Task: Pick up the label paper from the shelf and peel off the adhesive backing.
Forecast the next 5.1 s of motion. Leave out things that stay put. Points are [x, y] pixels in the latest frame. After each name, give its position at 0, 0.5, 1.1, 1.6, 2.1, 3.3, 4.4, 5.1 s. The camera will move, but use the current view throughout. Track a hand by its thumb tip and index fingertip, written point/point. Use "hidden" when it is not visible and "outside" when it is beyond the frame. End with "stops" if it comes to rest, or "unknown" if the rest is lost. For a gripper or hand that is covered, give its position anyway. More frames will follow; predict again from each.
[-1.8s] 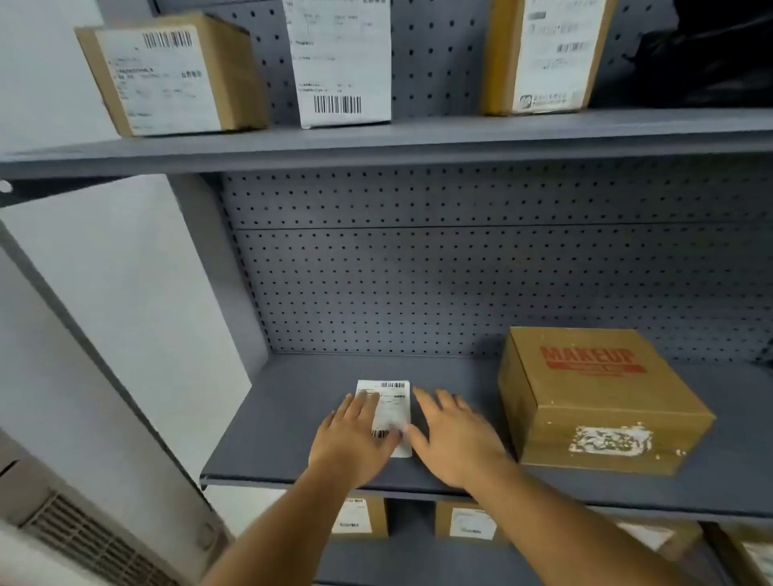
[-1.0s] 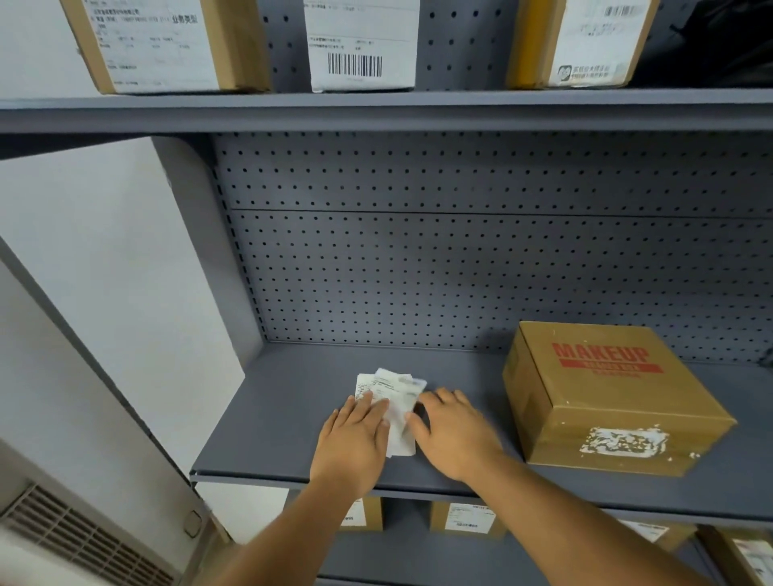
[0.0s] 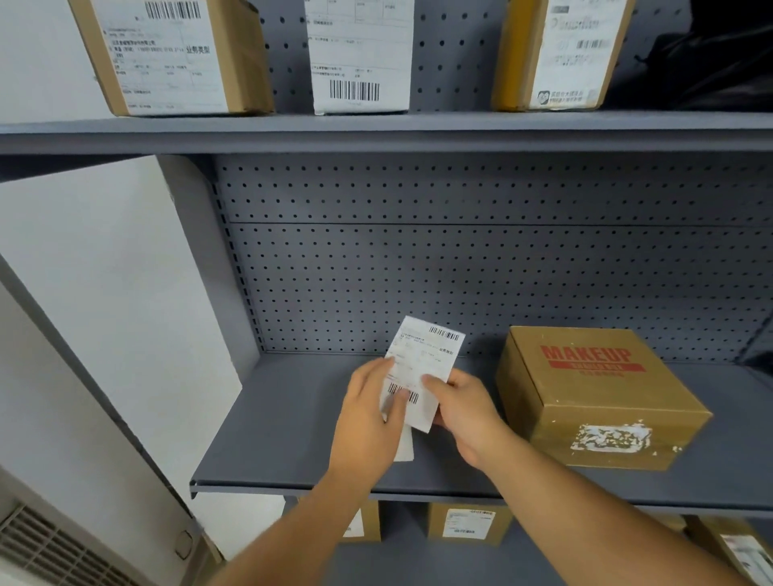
white printed shipping label: [420, 370] [455, 342] [461, 344] [438, 322] [418, 392] [465, 348] [533, 295] [512, 315]
white adhesive backing paper: hidden hidden hidden hidden hidden [418, 363] [401, 415] [446, 397]
left hand: [399, 390]/[391, 359] [400, 383]/[408, 384] [414, 388]/[424, 389] [417, 374]/[427, 375] [414, 370]/[429, 372] [377, 387]/[388, 386] [368, 396]/[376, 403] [457, 347]/[466, 353]
right hand: [425, 379]/[417, 365] [468, 349]/[457, 337] [472, 352]/[462, 340] [442, 357]/[438, 359] [428, 368]/[420, 366] [503, 316]/[497, 326] [584, 267]/[569, 275] [561, 284]/[550, 293]

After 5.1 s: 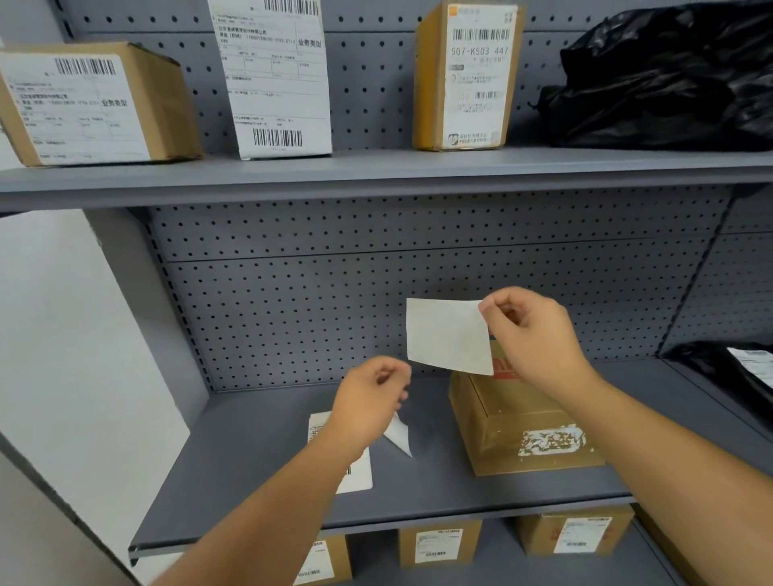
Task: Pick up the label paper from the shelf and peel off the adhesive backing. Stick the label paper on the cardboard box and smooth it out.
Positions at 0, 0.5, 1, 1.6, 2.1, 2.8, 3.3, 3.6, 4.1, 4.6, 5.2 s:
white printed shipping label: [449, 335] [432, 335] [462, 356] [528, 344] [546, 345] [521, 367] [527, 374] stops
left hand: [403, 369]/[412, 374] [426, 339]/[434, 340] [447, 350]/[453, 342] [511, 338]/[512, 338] [487, 361]/[477, 349] [486, 360]/[474, 349] [482, 362]/[472, 348] [482, 361]/[471, 348] [488, 359]/[474, 340] [512, 354]/[509, 333] [525, 362]/[518, 345]
right hand: [488, 302]/[480, 311] [443, 384]/[432, 376] [515, 336]/[507, 341] [573, 333]/[570, 336] [592, 344]/[589, 348] [559, 357]/[554, 363] [563, 364]/[566, 366] [557, 361]/[564, 369] [554, 351]/[553, 353] [539, 348]/[526, 353] [545, 355]/[531, 356]

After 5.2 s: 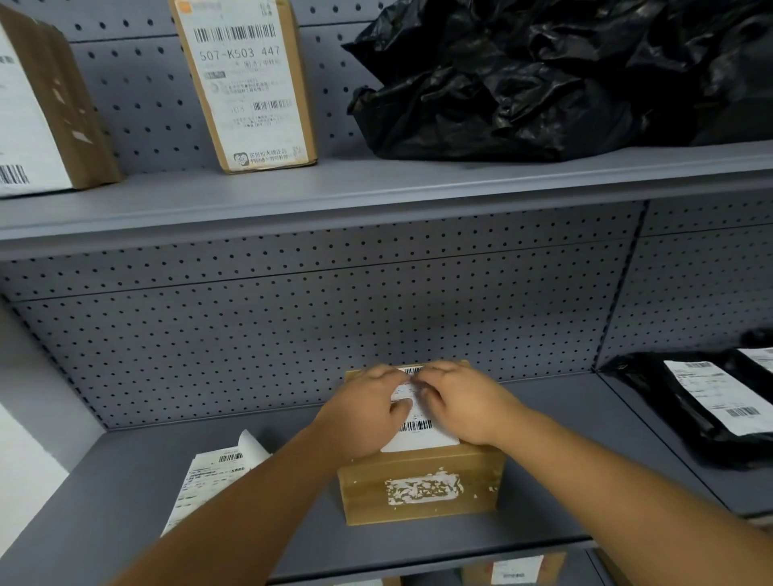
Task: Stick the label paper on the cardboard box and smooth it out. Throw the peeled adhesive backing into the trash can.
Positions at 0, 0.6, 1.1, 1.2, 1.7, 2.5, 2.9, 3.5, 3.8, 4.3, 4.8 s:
left hand: [403, 398]/[406, 375] [394, 403]/[388, 375] [396, 419]/[398, 399] [392, 418]/[393, 399] [410, 434]/[420, 424] [404, 455]/[418, 442] [371, 461]/[383, 444] [271, 433]/[269, 403] [212, 440]/[207, 419] [180, 469]/[179, 443] [190, 475]/[193, 442]
right hand: [425, 389]/[419, 388] [436, 400]/[430, 383] [444, 416]/[433, 401] [447, 418]/[436, 400] [437, 435]/[423, 432] [449, 460]/[429, 446] [475, 453]/[459, 445] [320, 421]/[318, 391] [246, 431]/[254, 406] [260, 465]/[258, 453] [254, 449]/[236, 443]

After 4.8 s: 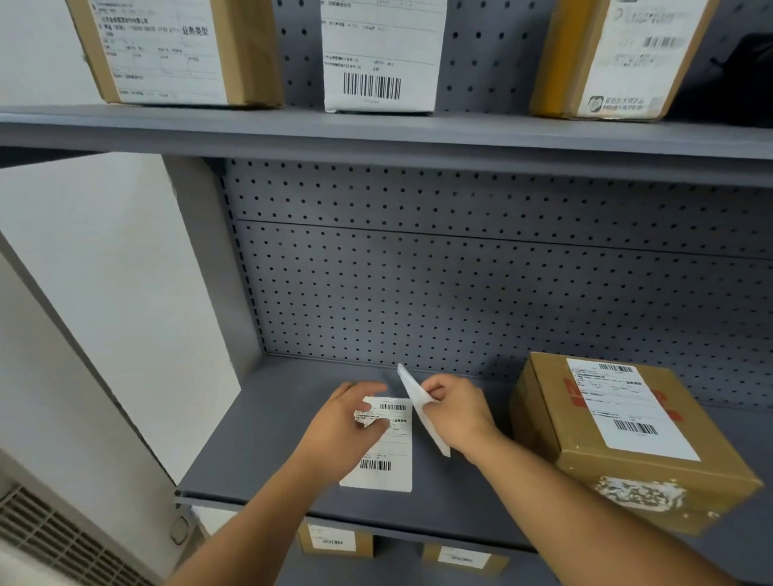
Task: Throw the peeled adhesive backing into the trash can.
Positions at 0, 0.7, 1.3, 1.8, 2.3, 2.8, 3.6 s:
white adhesive backing paper: [422, 407] [345, 474] outside outside outside outside outside
left hand: [384, 417]/[387, 386] [335, 468]/[332, 452] outside outside outside outside outside
right hand: [436, 406]/[418, 396] [329, 462]/[330, 446] outside outside outside outside outside

